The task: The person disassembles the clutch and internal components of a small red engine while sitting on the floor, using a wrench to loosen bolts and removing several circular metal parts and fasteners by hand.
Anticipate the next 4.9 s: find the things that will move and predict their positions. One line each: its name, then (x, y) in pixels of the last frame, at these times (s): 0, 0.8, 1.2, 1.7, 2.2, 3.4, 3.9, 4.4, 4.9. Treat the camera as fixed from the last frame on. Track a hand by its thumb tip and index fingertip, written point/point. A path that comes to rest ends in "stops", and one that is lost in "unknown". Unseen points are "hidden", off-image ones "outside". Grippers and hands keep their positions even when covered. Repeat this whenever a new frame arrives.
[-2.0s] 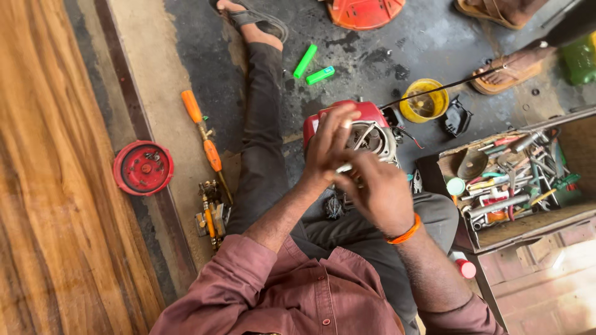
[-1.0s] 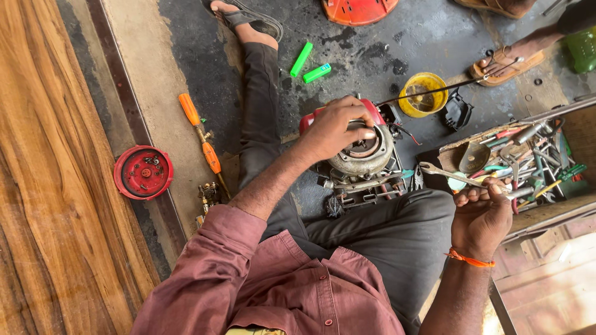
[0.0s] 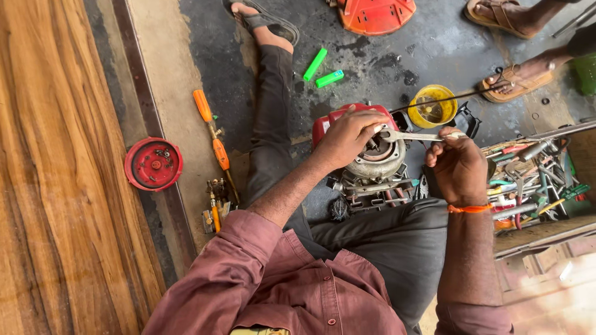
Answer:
silver open-ended wrench: (424, 137) (400, 175) (430, 134) (391, 169) (436, 153) (374, 160) (455, 175) (478, 161) (427, 150)
left hand: (379, 128)/(387, 120) (377, 123)/(384, 120) (379, 125)/(384, 117) (380, 120)/(383, 120) (378, 122)/(383, 115) (377, 115)/(383, 107) (386, 135)/(383, 115) (387, 141)/(382, 124) (339, 106)/(333, 76)
right hand: (453, 136)/(443, 134) (400, 177)/(405, 176) (479, 123)/(460, 135) (390, 181)/(394, 178) (451, 168)/(452, 167) (377, 183)/(373, 176) (476, 199)/(471, 198) (485, 196)/(487, 169) (466, 159)/(452, 153)

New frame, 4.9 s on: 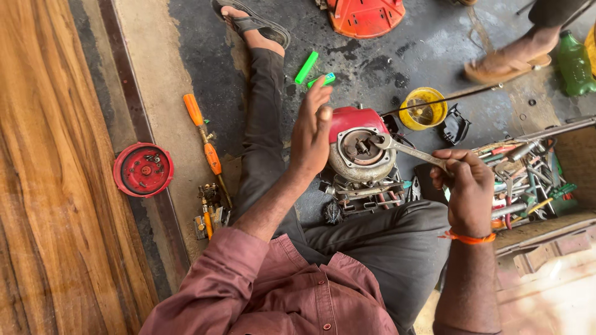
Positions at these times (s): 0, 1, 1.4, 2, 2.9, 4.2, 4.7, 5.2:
silver open-ended wrench: (416, 154) (365, 164) (428, 141) (413, 133) (366, 171) (409, 129) (404, 129) (375, 159)
left hand: (328, 111)/(321, 80) (361, 183)/(333, 133) (373, 194)/(328, 134) (373, 194)/(332, 134) (366, 190)/(330, 135) (373, 194)/(334, 134) (369, 193)/(332, 134) (373, 190)/(329, 133)
right hand: (454, 162)/(441, 156) (338, 192)/(350, 176) (462, 141)/(449, 141) (448, 118)/(437, 129) (356, 190)/(367, 184) (447, 104)/(436, 119) (441, 103)/(430, 119) (391, 167)/(390, 179)

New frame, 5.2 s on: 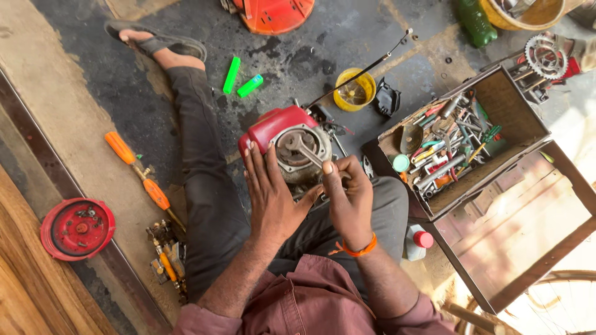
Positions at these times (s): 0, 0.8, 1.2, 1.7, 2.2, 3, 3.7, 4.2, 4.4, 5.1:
silver open-ended wrench: (316, 160) (358, 164) (356, 149) (353, 145) (346, 136) (352, 172) (348, 178) (340, 146) (337, 143) (306, 181)
small red engine: (292, 153) (292, 155) (295, 157) (300, 159) (303, 158) (308, 154) (316, 153) (309, 156) stops
left hand: (324, 190)/(266, 145) (314, 194)/(261, 146) (312, 199)/(262, 145) (322, 199)/(267, 148) (324, 201)/(269, 148) (338, 196)/(280, 151) (322, 175)/(320, 132) (331, 185)/(293, 148) (337, 188)/(296, 151) (324, 177)/(293, 149)
right hand: (333, 165)/(336, 176) (368, 182)/(356, 182) (371, 160)/(369, 153) (361, 154)/(364, 142) (353, 137)/(352, 131) (352, 180)/(361, 170) (350, 187)/(358, 185) (350, 153)/(341, 138) (342, 147)/(338, 135) (305, 198)/(306, 180)

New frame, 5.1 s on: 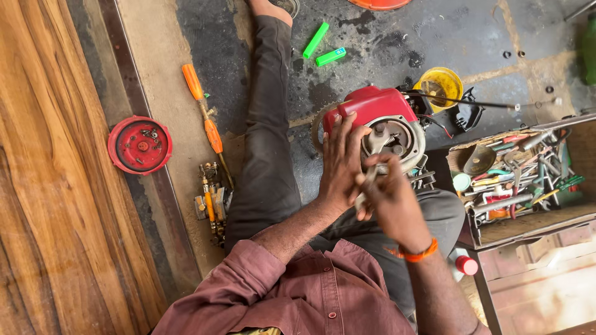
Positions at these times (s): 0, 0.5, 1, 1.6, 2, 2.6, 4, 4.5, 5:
silver open-ended wrench: (372, 163) (409, 143) (400, 155) (415, 144) (407, 151) (416, 151) (435, 149) (432, 155) (432, 145)
left hand: (389, 165)/(365, 127) (398, 181)/(369, 129) (398, 181)/(367, 129) (399, 182)/(369, 128) (400, 181)/(369, 127) (400, 182)/(372, 124) stops
right hand: (366, 179)/(371, 162) (428, 144)/(424, 152) (407, 164)/(401, 164) (431, 151)/(424, 162) (420, 157)/(416, 163) (433, 160)/(425, 170) (456, 159)/(449, 167) (464, 160)/(444, 154) (462, 146)/(453, 145)

